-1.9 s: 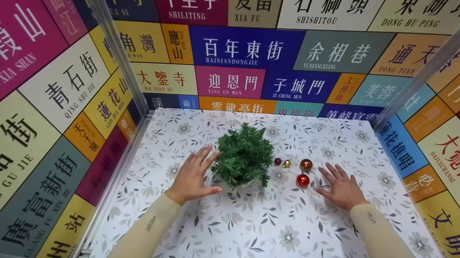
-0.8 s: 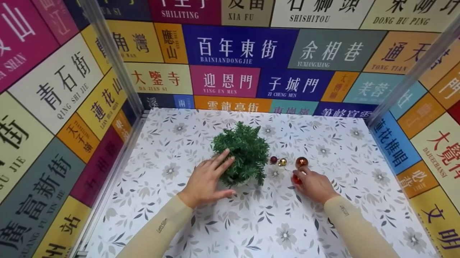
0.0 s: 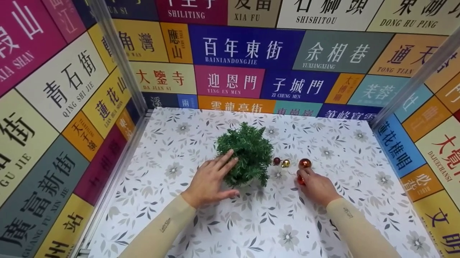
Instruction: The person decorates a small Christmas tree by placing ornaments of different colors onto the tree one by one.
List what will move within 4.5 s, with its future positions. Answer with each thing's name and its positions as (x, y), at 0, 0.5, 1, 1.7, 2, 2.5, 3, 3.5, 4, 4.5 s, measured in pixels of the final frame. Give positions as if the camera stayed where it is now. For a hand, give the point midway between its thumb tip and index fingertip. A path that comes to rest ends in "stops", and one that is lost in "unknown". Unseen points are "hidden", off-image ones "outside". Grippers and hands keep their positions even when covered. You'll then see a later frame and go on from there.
bright red ball ornament: (302, 180) (306, 177) (300, 176) (290, 179) (286, 178) (286, 181) (286, 181) (287, 181) (285, 179) (275, 177)
right hand: (301, 174) (305, 172) (302, 172) (292, 175) (282, 174) (282, 176) (280, 175) (281, 174) (276, 173) (266, 171)

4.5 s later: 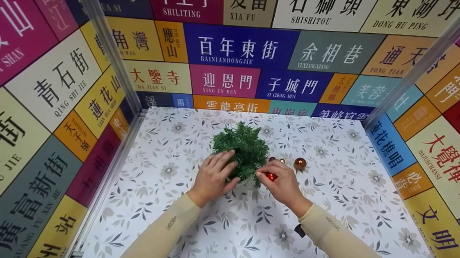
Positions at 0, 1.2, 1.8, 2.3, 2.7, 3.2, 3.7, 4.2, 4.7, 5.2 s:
bright red ball ornament: (271, 176) (256, 189) (255, 187) (254, 186) (255, 183) (252, 186) (252, 185) stops
left hand: (243, 167) (253, 176) (254, 174) (253, 171) (252, 168) (251, 168) (251, 169) (250, 169) (251, 170) (250, 166)

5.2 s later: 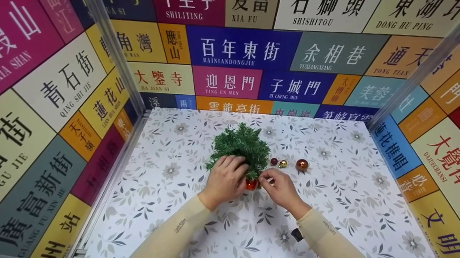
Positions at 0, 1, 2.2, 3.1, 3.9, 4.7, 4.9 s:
copper ball ornament: (302, 165) (302, 165) (302, 164) (300, 165) (307, 172) (300, 174) (298, 175)
left hand: (250, 166) (241, 163) stops
right hand: (264, 175) (298, 171) (307, 161) (303, 162) (308, 168) (302, 172) (298, 172)

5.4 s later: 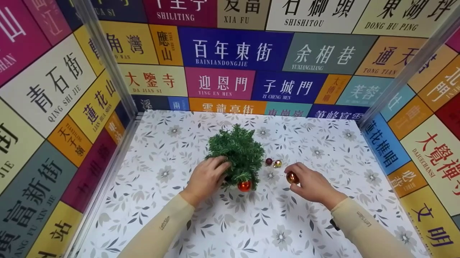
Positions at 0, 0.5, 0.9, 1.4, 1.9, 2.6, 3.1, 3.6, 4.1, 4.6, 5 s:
copper ball ornament: (292, 178) (290, 180) (289, 179) (289, 182) (287, 181) (281, 179) (277, 177) (274, 180) (267, 185) stops
left hand: (232, 165) (229, 164) (227, 162) (225, 162) (225, 164) (246, 169) (265, 177) (263, 179) (257, 177) stops
right hand: (293, 175) (293, 177) (291, 177) (287, 179) (284, 179) (276, 177) (273, 175) (269, 176) (266, 180) (262, 183) (263, 179)

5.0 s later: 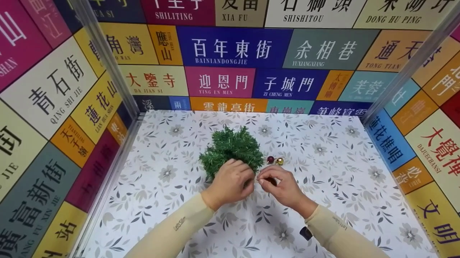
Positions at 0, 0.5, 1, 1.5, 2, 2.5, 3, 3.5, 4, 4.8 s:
copper ball ornament: (270, 183) (265, 183) (262, 179) stops
left hand: (257, 175) (255, 167) (254, 162) (253, 160) (253, 160) (253, 162) (253, 163) (252, 162) (252, 162) (251, 152)
right hand: (264, 177) (263, 172) (263, 165) (262, 163) (263, 163) (261, 166) (261, 166) (262, 165) (262, 165) (269, 166)

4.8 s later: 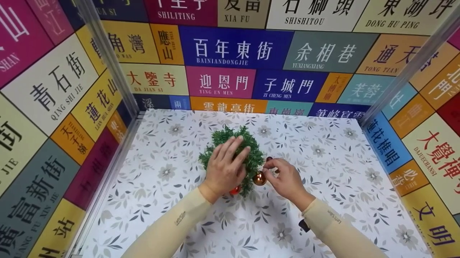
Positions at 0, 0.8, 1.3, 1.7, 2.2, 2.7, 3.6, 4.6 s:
small gold ball ornament: (279, 161) (279, 161) (279, 161) (281, 169) (283, 169) (286, 170) (289, 173) (293, 175)
left hand: (251, 152) (249, 150) (247, 150) (248, 149) (248, 144) (249, 144) (246, 143) (241, 144)
right hand: (268, 166) (292, 162) (284, 159) (282, 164) (285, 167) (287, 167) (291, 170) (294, 172)

